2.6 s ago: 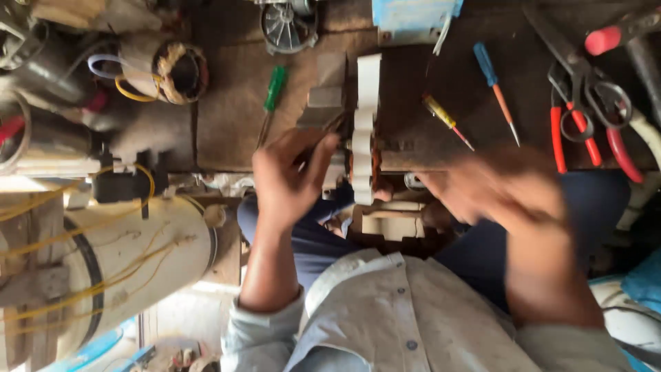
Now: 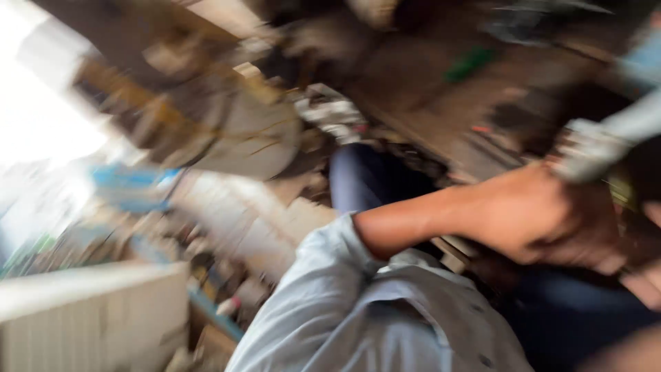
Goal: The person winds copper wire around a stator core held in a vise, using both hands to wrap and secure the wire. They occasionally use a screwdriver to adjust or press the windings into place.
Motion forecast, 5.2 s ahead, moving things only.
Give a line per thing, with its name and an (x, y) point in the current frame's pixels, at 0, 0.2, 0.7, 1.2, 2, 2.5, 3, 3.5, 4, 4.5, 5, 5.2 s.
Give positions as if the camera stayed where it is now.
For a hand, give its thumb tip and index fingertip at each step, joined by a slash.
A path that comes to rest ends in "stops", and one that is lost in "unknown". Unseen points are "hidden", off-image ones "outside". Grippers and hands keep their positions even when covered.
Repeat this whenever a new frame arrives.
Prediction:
thin copper wire: hidden hidden (576, 176) (572, 177) hidden hidden hidden (647, 282) hidden hidden hidden hidden
left hand: (571, 244)/(599, 227) (549, 188)/(559, 174) (561, 170)/(541, 165) (526, 163)/(510, 167) (561, 259)/(571, 240) (545, 203)/(559, 200) (546, 244)/(553, 233) (516, 163)/(522, 158) (449, 179)/(502, 145) (456, 193)/(499, 161) (472, 197)/(511, 171) (461, 183)/(501, 169)

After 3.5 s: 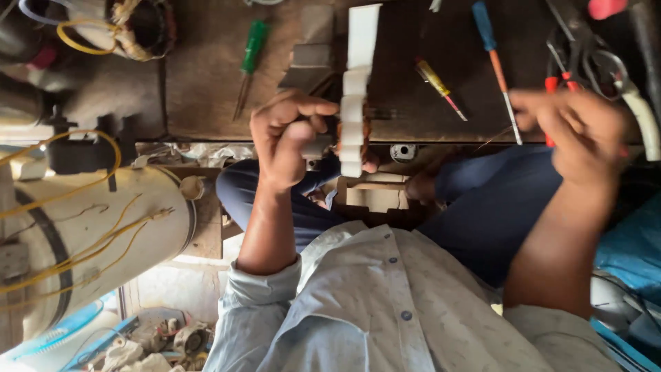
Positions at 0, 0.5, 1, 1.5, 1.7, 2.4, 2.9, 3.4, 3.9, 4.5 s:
blue-handled screwdriver with orange shaft: (497, 68) (494, 80) (523, 135) (489, 128) (483, 134) (491, 141) (516, 139) (501, 128) (484, 141) (470, 122)
left hand: (314, 124)/(326, 110) (267, 177)/(306, 107) (283, 185)/(314, 122) (294, 183)/(326, 127) (275, 177)/(315, 132) (287, 186)/(318, 153) (329, 183)/(336, 114) (314, 178)/(330, 116) (315, 174)/(327, 122) (300, 175)/(316, 130)
right hand: (542, 116)/(539, 105) (515, 104)/(518, 87) (470, 138)/(489, 117) (438, 133)/(445, 124) (443, 140)/(464, 126) (489, 147)/(499, 130) (510, 141)/(516, 125) (455, 128)/(465, 121) (430, 131)/(434, 124) (404, 120)/(410, 118)

